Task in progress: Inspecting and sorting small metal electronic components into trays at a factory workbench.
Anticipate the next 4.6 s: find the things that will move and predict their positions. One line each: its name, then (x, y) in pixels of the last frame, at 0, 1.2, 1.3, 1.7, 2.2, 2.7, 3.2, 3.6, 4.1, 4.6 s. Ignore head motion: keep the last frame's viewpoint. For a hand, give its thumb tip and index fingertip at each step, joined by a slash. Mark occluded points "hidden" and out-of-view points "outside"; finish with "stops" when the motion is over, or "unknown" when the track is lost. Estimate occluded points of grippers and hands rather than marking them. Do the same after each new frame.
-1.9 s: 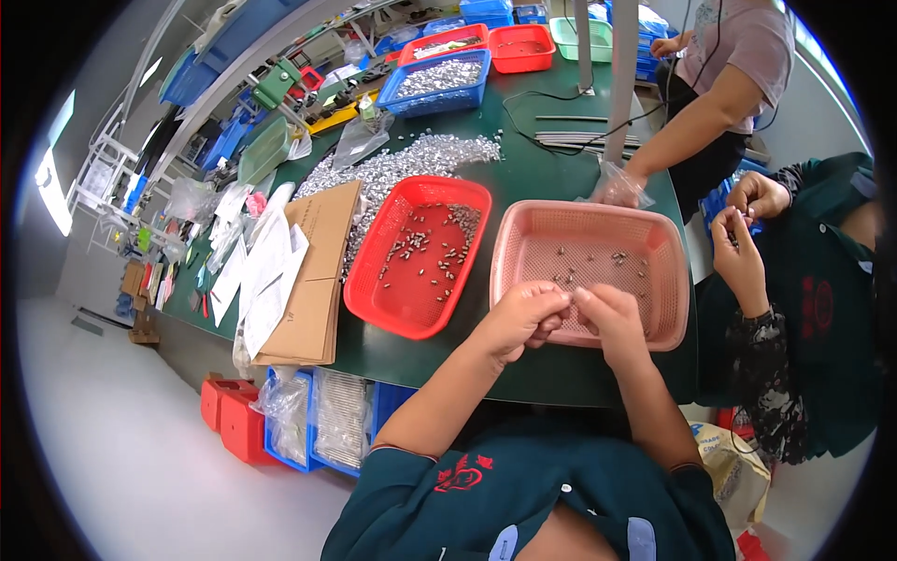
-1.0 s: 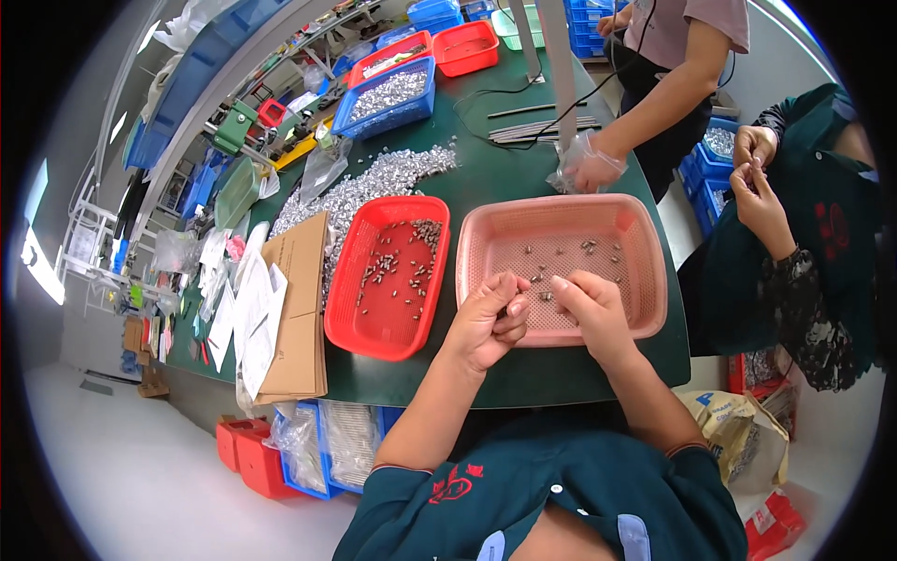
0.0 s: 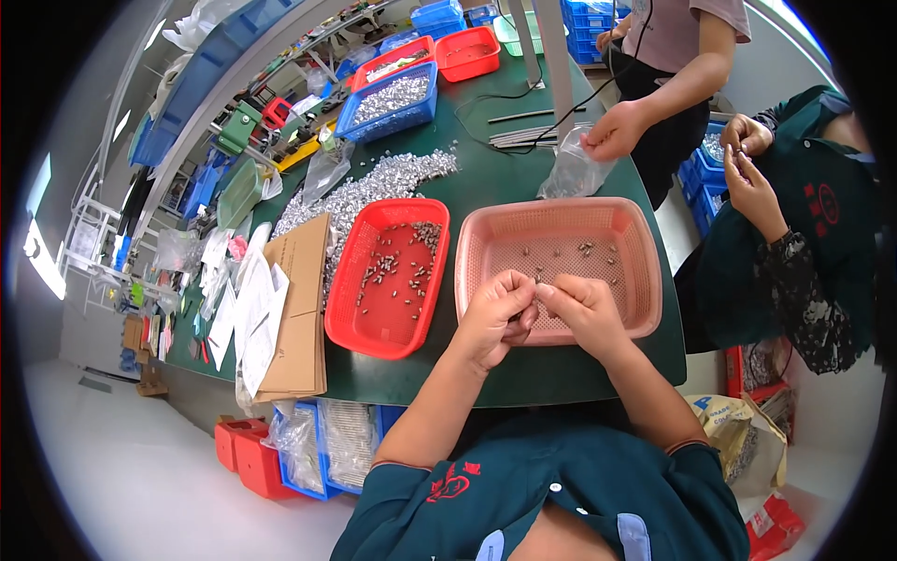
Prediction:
thin metal pin gauge: (537, 288) (559, 282) (552, 280) (549, 278) (542, 275) (531, 288) (547, 284) (564, 277) (565, 285) (553, 290)
handful of small metal components: (516, 317) (419, 304) (469, 304) (514, 304) (510, 298) (497, 318) (521, 315) (536, 308) (531, 321) (430, 297)
left hand: (528, 280)/(528, 291) (413, 268)/(428, 270) (454, 275)/(471, 276) (514, 286)/(524, 277) (504, 272)/(523, 272) (503, 295)/(515, 286) (531, 293)/(539, 284) (550, 278)/(554, 278) (542, 289)/(543, 287) (433, 276)/(436, 260)
right hand: (545, 290)/(556, 309) (562, 282)/(565, 307) (559, 281)/(563, 305) (556, 279)/(562, 302) (549, 273)/(555, 295) (540, 290)/(547, 311) (560, 283)/(570, 302) (571, 276)/(589, 293) (578, 282)/(587, 302) (562, 290)/(568, 314)

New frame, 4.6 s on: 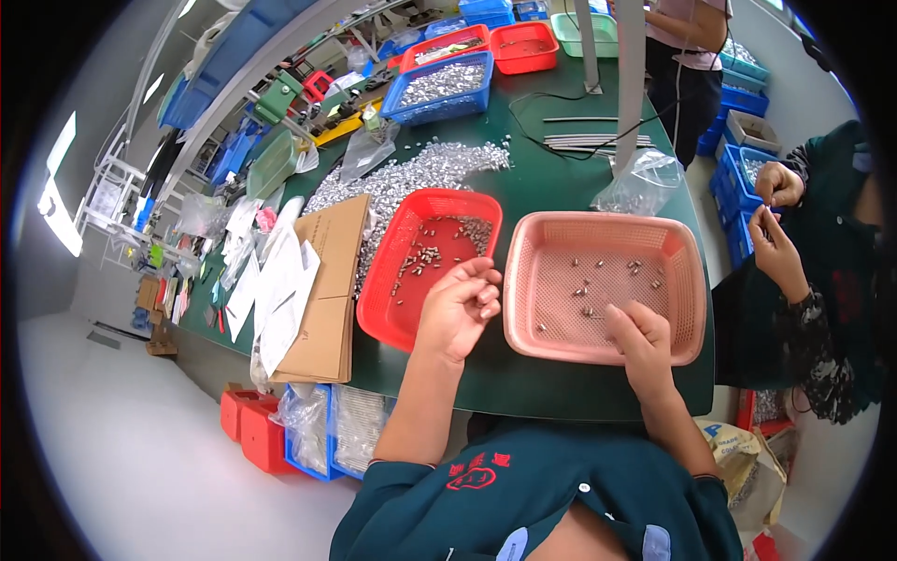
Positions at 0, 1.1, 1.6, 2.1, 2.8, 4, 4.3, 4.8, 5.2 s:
thin metal pin gauge: (604, 309) (591, 309) (582, 309) (593, 320) (591, 307) (584, 308) (583, 304) (608, 305) (595, 308)
handful of small metal components: (475, 299) (563, 334) (557, 337) (489, 321) (546, 316) (562, 329) (563, 327) (436, 291) (527, 319)
left hand: (481, 277)/(486, 261) (580, 298)/(579, 310) (577, 299)/(574, 310) (499, 290)/(503, 299) (548, 286)/(564, 286) (578, 300)/(579, 304) (578, 302)/(583, 303) (436, 262)/(446, 262) (538, 294)/(545, 290)
right hand: (613, 311)/(615, 335) (600, 316)/(612, 334) (591, 315)/(605, 335) (593, 318)/(597, 341) (600, 311)/(604, 334) (592, 311)/(599, 329) (592, 307)/(591, 331) (611, 307)/(623, 331) (603, 310)/(605, 332)

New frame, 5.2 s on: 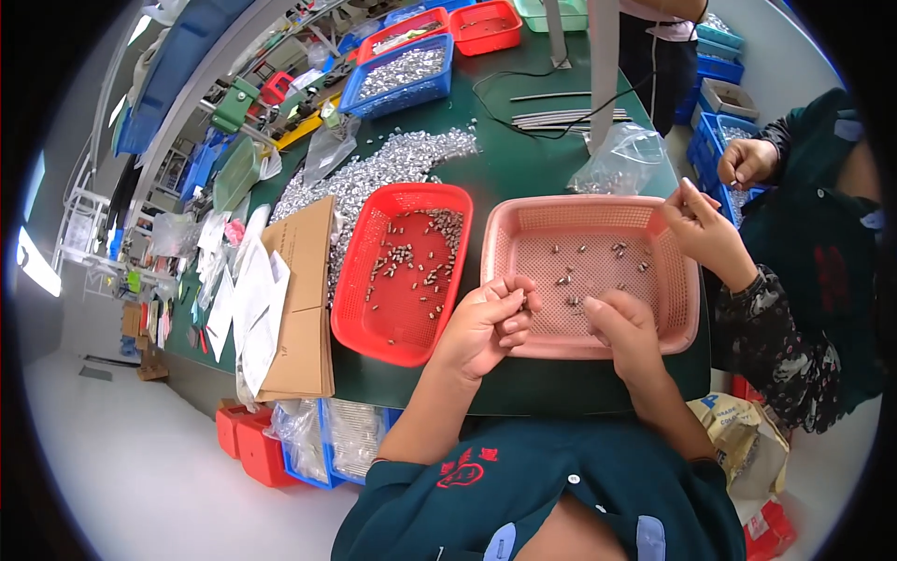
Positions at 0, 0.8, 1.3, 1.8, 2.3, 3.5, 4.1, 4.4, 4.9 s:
thin metal pin gauge: (582, 302) (567, 307) (572, 299) (589, 297) (579, 303) (570, 309) (596, 289) (581, 301) (569, 306)
handful of small metal components: (510, 318) (542, 334) (549, 330) (419, 297) (529, 325) (541, 332) (405, 294) (495, 323) (533, 334)
left hand: (519, 291)/(527, 285) (556, 294)/(556, 306) (560, 301)/(562, 302) (419, 262)/(427, 262) (529, 293)/(547, 297) (561, 311)/(558, 311) (411, 271)/(417, 267) (503, 299)/(510, 289) (539, 294)/(551, 306)
right hand: (590, 303)/(594, 326) (577, 311)/(593, 324) (583, 302)/(591, 319) (596, 300)/(599, 324) (586, 308)/(594, 331) (579, 315)/(590, 327) (604, 290)/(602, 314) (588, 303)/(593, 328) (580, 311)/(586, 334)

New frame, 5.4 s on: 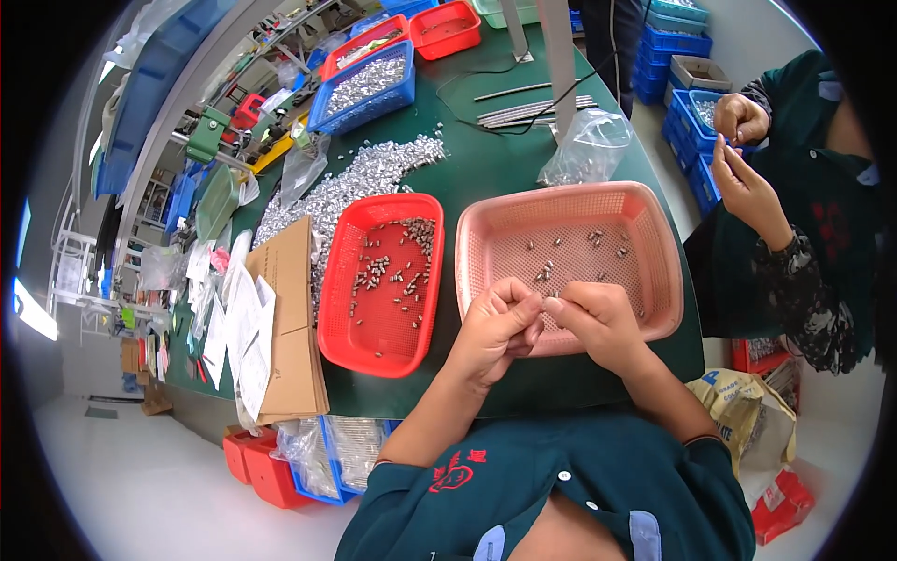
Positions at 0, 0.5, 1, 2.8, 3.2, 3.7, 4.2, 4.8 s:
thin metal pin gauge: (542, 300) (556, 293) (570, 290) (560, 305) (563, 298) (550, 299) (554, 300) (550, 313)
handful of small metal components: (520, 331) (421, 297) (524, 302) (533, 334) (406, 313) (517, 306) (528, 327) (530, 335)
left hand: (536, 299)/(532, 307) (403, 278)/(417, 262) (518, 280)/(528, 275) (545, 308)/(552, 302) (403, 285)/(406, 282) (501, 277)/(534, 290) (526, 297)/(535, 305) (538, 313)/(534, 319)
right hand: (553, 307)/(570, 321) (567, 293)/(574, 317) (579, 294)/(585, 316) (568, 307)/(582, 319) (572, 299)/(578, 322) (562, 303)/(571, 323) (567, 302)/(573, 319) (559, 319)/(572, 331)

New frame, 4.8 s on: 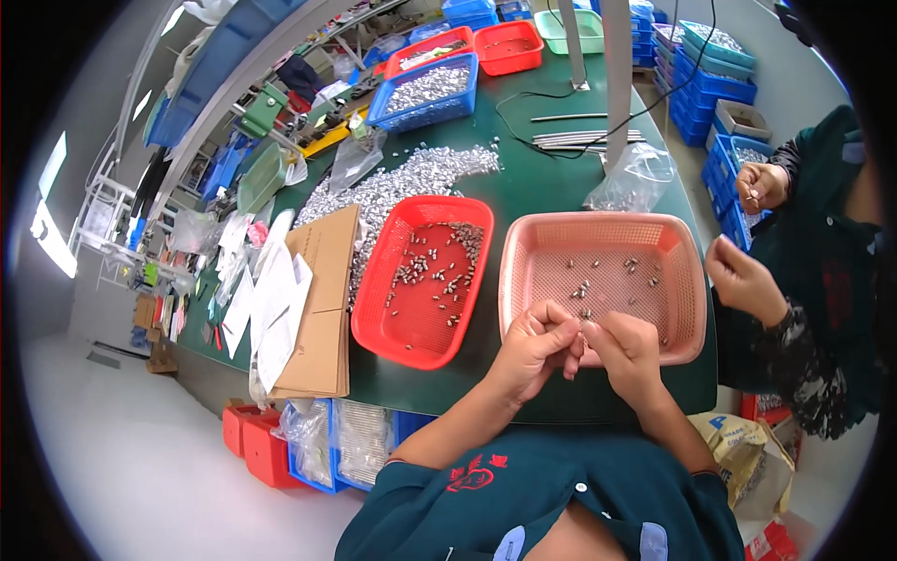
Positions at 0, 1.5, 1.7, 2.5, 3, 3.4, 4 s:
clear plastic bag of metal parts: (631, 180) (612, 190) (597, 180) (600, 193) (566, 196) (568, 191) (576, 175)
thin metal pin gauge: (582, 323) (634, 327) (655, 297) hidden hidden hidden hidden
left hand: (571, 321)/(566, 326) (635, 187)/(606, 187) (591, 177)/(607, 176) (613, 190)/(608, 198) (569, 165)/(580, 173) (560, 167)/(570, 171) (549, 159)/(558, 153)
right hand: (589, 329)/(600, 342) (643, 332)/(649, 349) (663, 300)/(671, 318) (619, 170)/(618, 184) (565, 156)/(570, 169) (574, 138)/(574, 152) (621, 163)/(620, 171)

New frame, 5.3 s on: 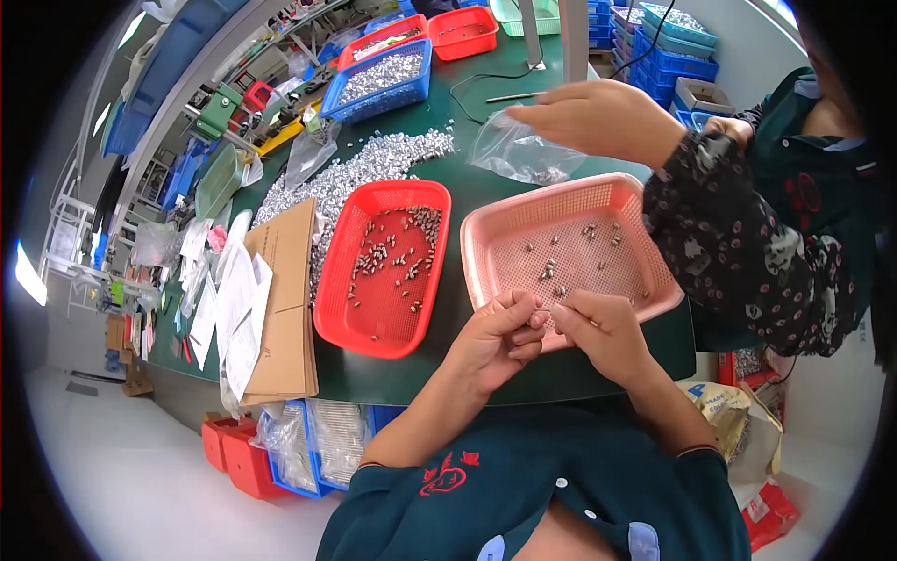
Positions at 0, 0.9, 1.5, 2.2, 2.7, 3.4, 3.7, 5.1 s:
thin metal pin gauge: (548, 309) (565, 293) (553, 298) (550, 292) (548, 301) (540, 302) (548, 290) (557, 291)
handful of small metal components: (514, 334) (402, 305) (507, 316) (524, 314) (517, 325) (513, 334) (517, 313) (503, 309)
left hand: (524, 295)/(532, 302) (404, 268)/(413, 264) (508, 279)/(527, 286) (528, 281)/(546, 288) (529, 287)/(530, 295) (530, 296)/(536, 302) (524, 277)/(540, 294) (499, 285)/(520, 281)
right hand: (558, 311)/(565, 323) (575, 294)/(585, 314) (565, 303)/(568, 319) (567, 296)/(572, 309) (561, 304)/(568, 312) (547, 306)/(555, 320) (564, 288)/(564, 308) (570, 296)/(571, 314)

